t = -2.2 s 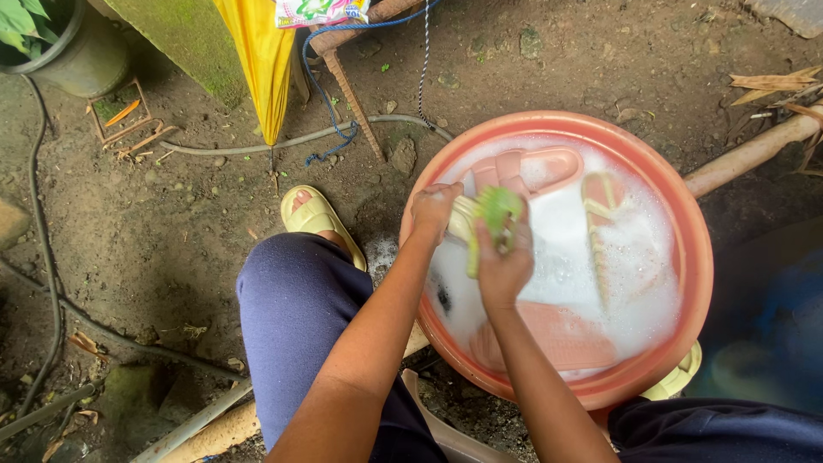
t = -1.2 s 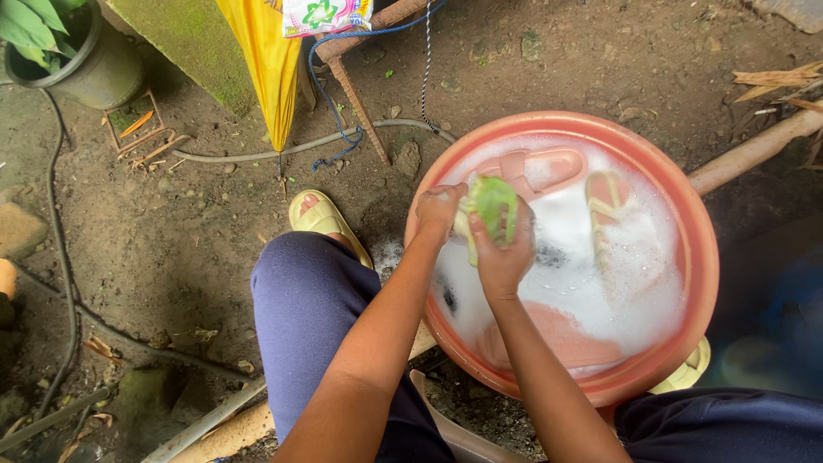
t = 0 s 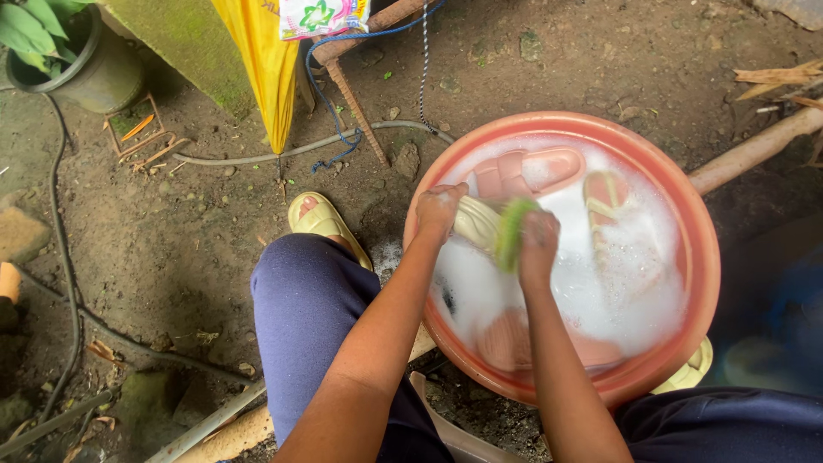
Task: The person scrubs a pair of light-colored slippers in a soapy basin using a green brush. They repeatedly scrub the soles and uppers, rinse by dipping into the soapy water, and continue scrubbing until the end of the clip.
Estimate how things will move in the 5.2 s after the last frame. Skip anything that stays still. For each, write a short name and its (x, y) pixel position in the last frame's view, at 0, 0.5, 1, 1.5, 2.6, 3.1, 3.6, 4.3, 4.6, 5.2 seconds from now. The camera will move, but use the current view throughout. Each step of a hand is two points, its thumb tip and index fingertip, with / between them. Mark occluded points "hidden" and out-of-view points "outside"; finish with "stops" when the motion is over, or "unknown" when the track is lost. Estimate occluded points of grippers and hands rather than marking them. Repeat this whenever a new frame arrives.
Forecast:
green scrub brush: (512, 231) (500, 226) (483, 207) (563, 267) (523, 244) (512, 231) (562, 236) (574, 259) (581, 231) (532, 243)
cream slide slipper: (478, 225) (476, 222) (471, 225) (493, 231) (488, 228) (482, 225) (501, 226) (530, 233) (534, 237) (505, 231)
left hand: (464, 187)/(457, 193) (464, 188)/(459, 195) (468, 188)/(464, 195) (472, 190)/(466, 194) (467, 189)/(463, 195) (467, 190)/(463, 196) (471, 184)/(470, 197) (538, 260)/(509, 214) (533, 271)/(511, 231) (539, 279)/(531, 238)
right hand: (529, 217)/(526, 215) (511, 219)/(512, 214) (497, 210)/(498, 212) (567, 263)/(569, 270) (535, 227)/(532, 241) (508, 219)/(514, 238) (549, 229)/(544, 239) (560, 250)/(560, 253) (606, 204)/(594, 230) (532, 217)/(547, 208)

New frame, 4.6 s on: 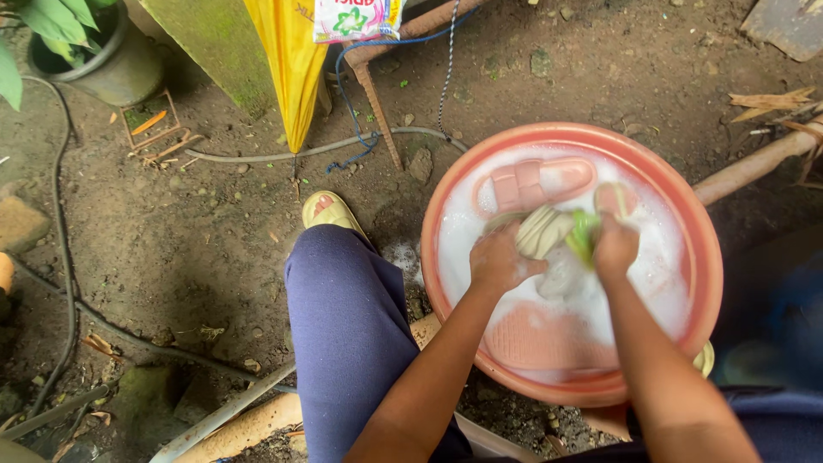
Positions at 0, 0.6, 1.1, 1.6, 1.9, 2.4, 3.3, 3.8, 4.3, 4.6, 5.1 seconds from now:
green scrub brush: (583, 235) (542, 243) (530, 242) (493, 243) (516, 232) (566, 262) (513, 235) (496, 229) (476, 238) (546, 247) (514, 227)
cream slide slipper: (543, 238) (516, 232) (539, 257) (526, 260) (533, 253) (513, 237) (518, 254) (506, 254) (492, 261) (498, 249) (498, 246)
left hand: (543, 270)/(520, 232) (549, 276)/(540, 238) (547, 280)/(533, 248) (540, 277)/(535, 252) (538, 275)/(532, 248) (521, 266)/(504, 221) (504, 273)/(506, 241) (486, 275)/(491, 251) (477, 275)/(490, 241) (487, 272)/(492, 239) (506, 277)/(496, 213)
right hand: (606, 210)/(595, 235) (543, 218)/(556, 211) (536, 220)/(544, 220) (503, 220)/(510, 218) (529, 206)/(536, 208) (567, 251)/(579, 263) (534, 211)/(532, 212) (523, 208)/(525, 222) (505, 208)/(506, 222) (567, 222)/(563, 241) (526, 232)/(534, 212)

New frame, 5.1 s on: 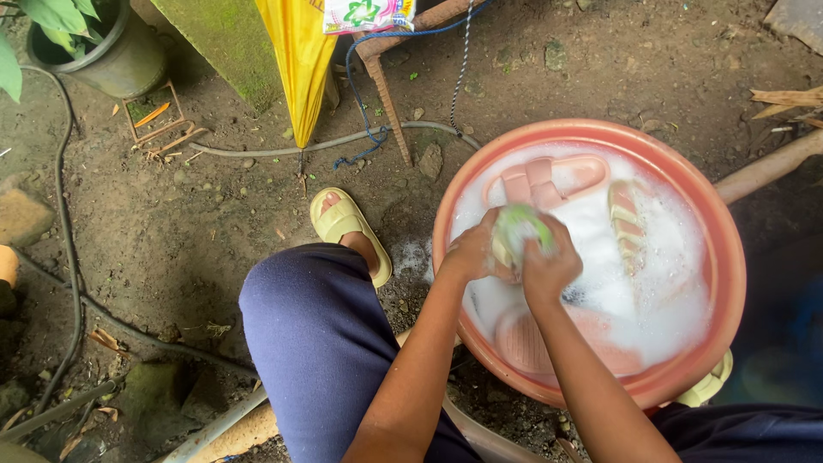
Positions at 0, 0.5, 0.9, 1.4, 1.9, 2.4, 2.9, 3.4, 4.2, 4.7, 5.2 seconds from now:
green scrub brush: (522, 229) (529, 253) (541, 268) (568, 264) (553, 267) (570, 269) (562, 253) (546, 223) (557, 258) (558, 257) (549, 267)
cream slide slipper: (504, 247) (503, 245) (493, 252) (507, 253) (503, 265) (505, 267) (505, 247) (494, 229) (500, 238) (503, 238) (495, 243)
left hand: (512, 280)/(502, 213) (511, 284)/(491, 215) (496, 281)/(478, 223) (476, 225)/(476, 226) (477, 235)/(475, 238) (470, 223)/(471, 242) (512, 212)/(502, 214) (499, 181)/(464, 188) (511, 199)/(481, 186) (507, 186)/(480, 192) (497, 188)/(480, 197)
right hand: (535, 234)/(543, 213) (536, 247)/(543, 242) (548, 262)/(565, 261) (555, 263)/(596, 256) (531, 268)/(573, 254) (569, 258)/(582, 267) (556, 247)/(586, 262) (529, 231)/(563, 224) (548, 255)/(579, 256) (544, 243)/(576, 236) (541, 269)/(576, 263)

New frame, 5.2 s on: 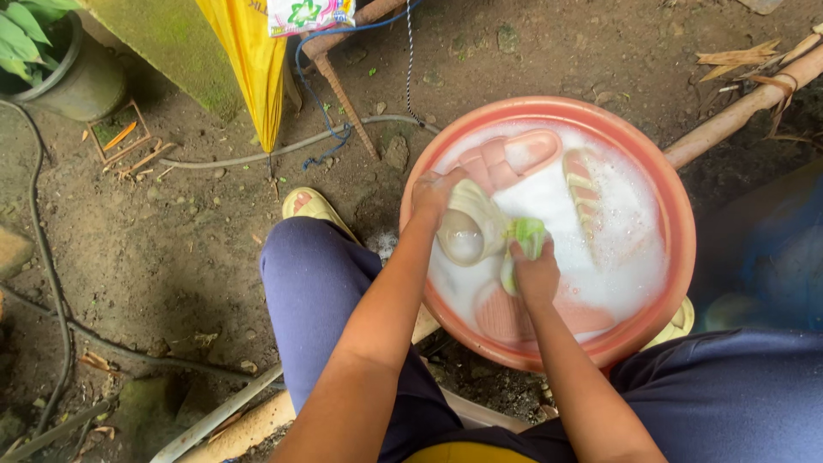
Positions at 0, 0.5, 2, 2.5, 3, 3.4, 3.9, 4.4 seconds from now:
green scrub brush: (523, 243) (503, 243) (478, 230) (503, 238) (555, 233) (481, 192) (488, 199) (552, 233)
cream slide slipper: (468, 224) (462, 225) (454, 240) (462, 230) (467, 226) (452, 226) (454, 227) (467, 228)
left hand: (463, 170)/(451, 181) (454, 174)/(441, 184) (457, 182)/(444, 192) (452, 184)/(440, 193) (441, 180)/(429, 192) stops
right hand: (515, 246)/(549, 237) (489, 241)/(520, 228) (474, 243)/(508, 218) (487, 240)/(521, 223) (543, 244)/(571, 237) (470, 204)/(498, 185) (476, 209)/(504, 189) (539, 241)/(558, 237)

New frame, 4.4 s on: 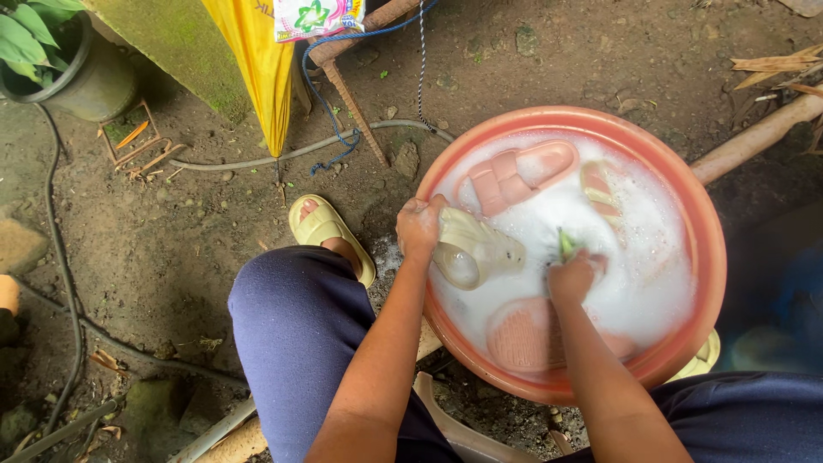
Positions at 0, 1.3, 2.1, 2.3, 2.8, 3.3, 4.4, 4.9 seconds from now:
green scrub brush: (566, 248) (478, 228) (506, 235) (480, 242) (489, 244) (511, 241) (556, 206) (527, 219)
cream slide slipper: (473, 250) (465, 256) (466, 246) (457, 246) (459, 249) (472, 245) (515, 241) (505, 250)
left hand: (443, 201)/(432, 209) (465, 211)/(453, 216) (434, 198)/(427, 215) (433, 198)/(425, 213) (441, 200)/(431, 211) (476, 201)/(454, 194) (514, 231)/(500, 201) (502, 230)/(487, 208)
right hand: (552, 257)/(572, 252) (491, 213)/(504, 224) (523, 231)/(533, 244) (502, 232)/(512, 242) (510, 230)/(512, 244) (540, 220)/(527, 234) (534, 199)/(568, 200) (525, 218)/(548, 223)

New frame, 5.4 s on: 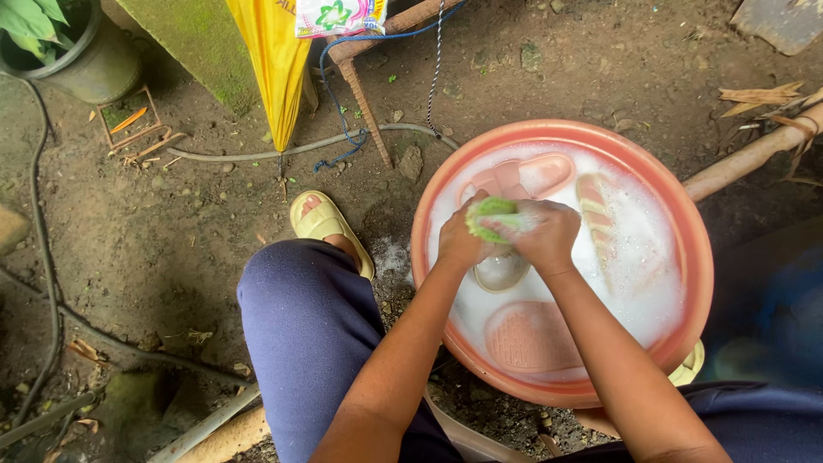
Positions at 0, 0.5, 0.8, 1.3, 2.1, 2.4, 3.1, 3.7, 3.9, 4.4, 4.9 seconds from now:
green scrub brush: (492, 219) (550, 260) (491, 209) (508, 219) (513, 212) (549, 251) (529, 244) (474, 227) (510, 224) (537, 238) (517, 216)
left hand: (505, 236)/(487, 210) (494, 235)/(488, 208) (499, 224)/(487, 192) (489, 228)/(476, 202) (492, 240)/(491, 212) (492, 250)/(484, 213) (475, 235)/(476, 207) (489, 236)/(478, 211) (472, 239)/(477, 209) (470, 240)/(474, 211) (473, 246)/(487, 210)
right hand: (496, 227)/(519, 217) (561, 251)/(558, 257) (523, 192)/(521, 202) (525, 205)/(524, 213) (539, 194)/(531, 209) (557, 242)/(560, 265) (543, 213)/(536, 233) (504, 215)/(504, 218) (535, 204)/(527, 219) (549, 216)/(559, 217) (504, 203)/(517, 191)

